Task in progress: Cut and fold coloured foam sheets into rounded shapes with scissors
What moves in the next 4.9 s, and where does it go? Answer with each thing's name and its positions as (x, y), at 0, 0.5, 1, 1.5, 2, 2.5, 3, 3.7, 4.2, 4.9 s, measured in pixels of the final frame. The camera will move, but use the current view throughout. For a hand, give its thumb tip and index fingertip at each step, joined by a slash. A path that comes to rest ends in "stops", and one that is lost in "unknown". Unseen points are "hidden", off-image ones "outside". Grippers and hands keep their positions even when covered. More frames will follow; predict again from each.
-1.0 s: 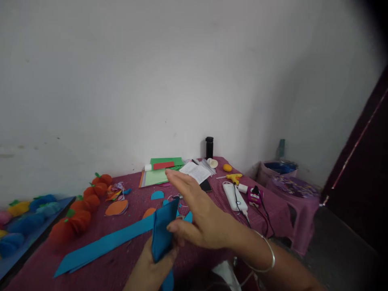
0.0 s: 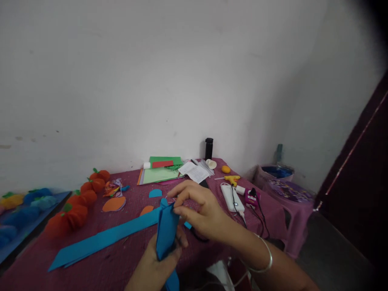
long blue foam strip bundle: (167, 238) (166, 244) (166, 244) (173, 245) (167, 258) (168, 245) (171, 255) (169, 253) (174, 239) (150, 247)
left hand: (182, 242)/(184, 242) (182, 248)/(182, 238) (181, 248)/(182, 241) (175, 253)/(181, 219) (177, 278)/(183, 249) (179, 235)/(181, 218) (183, 250)/(186, 221) (184, 264)/(186, 257) (182, 226)/(183, 220) (156, 219)/(165, 219)
right hand: (175, 207)/(176, 211) (167, 224)/(157, 199) (173, 220)/(158, 201) (187, 229)/(160, 215) (178, 231)/(181, 224) (182, 234)/(168, 201) (173, 264)/(161, 217) (171, 238)/(171, 230) (172, 199)/(172, 200) (191, 229)/(184, 210)

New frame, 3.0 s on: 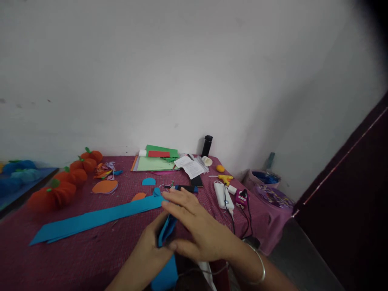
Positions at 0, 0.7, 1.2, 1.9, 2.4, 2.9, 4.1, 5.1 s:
long blue foam strip bundle: (166, 242) (165, 240) (171, 227) (145, 232) (148, 234) (158, 250) (172, 244) (174, 212)
small blue foam rectangle: (193, 211) (193, 211) (193, 211) (183, 211) (185, 197) (166, 212) (168, 209) (179, 180)
left hand: (177, 239)/(182, 211) (178, 252)/(179, 246) (179, 216)/(180, 210) (153, 206)/(162, 207) (157, 207)/(162, 213) (173, 223)/(167, 232) (171, 215)/(174, 237) (178, 191)/(173, 193)
right hand: (169, 251)/(162, 204) (169, 226)/(169, 218) (174, 188)/(174, 189) (183, 220)/(178, 201) (187, 198)/(185, 202) (174, 205)/(176, 205) (176, 202)/(180, 204) (177, 178)/(180, 180)

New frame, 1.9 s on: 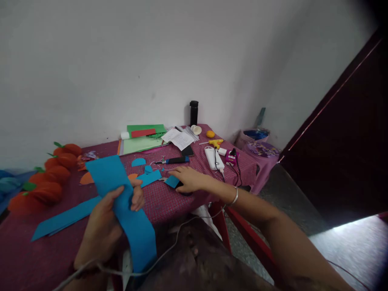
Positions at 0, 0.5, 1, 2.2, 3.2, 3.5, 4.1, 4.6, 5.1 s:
long blue foam strip bundle: (126, 212) (131, 212) (146, 222) (156, 215) (154, 187) (160, 183) (167, 180) (153, 190) (152, 195)
small blue foam rectangle: (173, 182) (173, 169) (145, 189) (144, 188) (144, 157) (144, 146) (140, 159) (122, 210) (129, 224)
left hand: (131, 186)/(141, 185) (136, 186)/(143, 191) (158, 196)/(153, 205) (152, 191)/(162, 207) (154, 167)/(149, 170) (157, 155)/(153, 157) (149, 161)/(137, 163) (126, 203)/(121, 200) unknown
right hand: (175, 189)/(168, 174) (176, 169)/(175, 173) (147, 182)/(155, 180) (153, 178)/(158, 178) (150, 154)/(155, 155) (150, 148)/(154, 149) (148, 165)/(154, 165) (178, 176)/(177, 175) (185, 188)/(182, 184)

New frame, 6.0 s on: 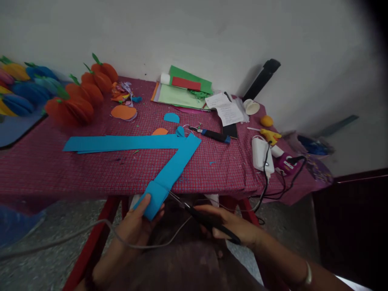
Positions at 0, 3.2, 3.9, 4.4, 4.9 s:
long blue foam strip bundle: (175, 168) (185, 162) (211, 175) (194, 180) (195, 179)
small blue foam rectangle: (152, 200) hidden (156, 170) (175, 146) (179, 150)
black-handled scissors: (200, 217) (240, 175) stops
right hand: (213, 237)/(191, 212) (171, 187)/(171, 187) (207, 130)/(212, 139) (191, 152)/(194, 157) (193, 147)/(194, 152)

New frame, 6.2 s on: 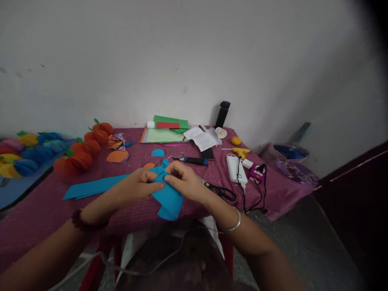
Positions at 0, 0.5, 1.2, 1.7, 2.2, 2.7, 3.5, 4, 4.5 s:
long blue foam strip bundle: (171, 202) (168, 187) (159, 200) (160, 196) (169, 193) (171, 196) (176, 195) (176, 195) (171, 200)
small blue foam rectangle: (160, 179) (138, 177) (134, 225) (135, 222) (150, 217) (151, 220) (145, 220) (139, 216) (136, 214)
black-handled scissors: (218, 191) (218, 191) (216, 191) (212, 218) (184, 229) (182, 230) (183, 230) (208, 183) (201, 177)
left hand: (166, 186)/(150, 194) (139, 178)/(132, 183) (133, 231)/(136, 232) (132, 230)/(135, 229) (150, 223)/(154, 221) (153, 224)/(152, 226) (144, 226)/(146, 226) (138, 224)/(137, 222) (134, 219)/(132, 223)
right hand: (164, 177)/(166, 176) (176, 189)/(177, 187) (225, 201)/(219, 191) (216, 235)/(204, 210) (188, 240)/(177, 226) (185, 240)/(176, 229) (185, 240)/(177, 228) (213, 193)/(210, 178) (180, 199)/(171, 192)

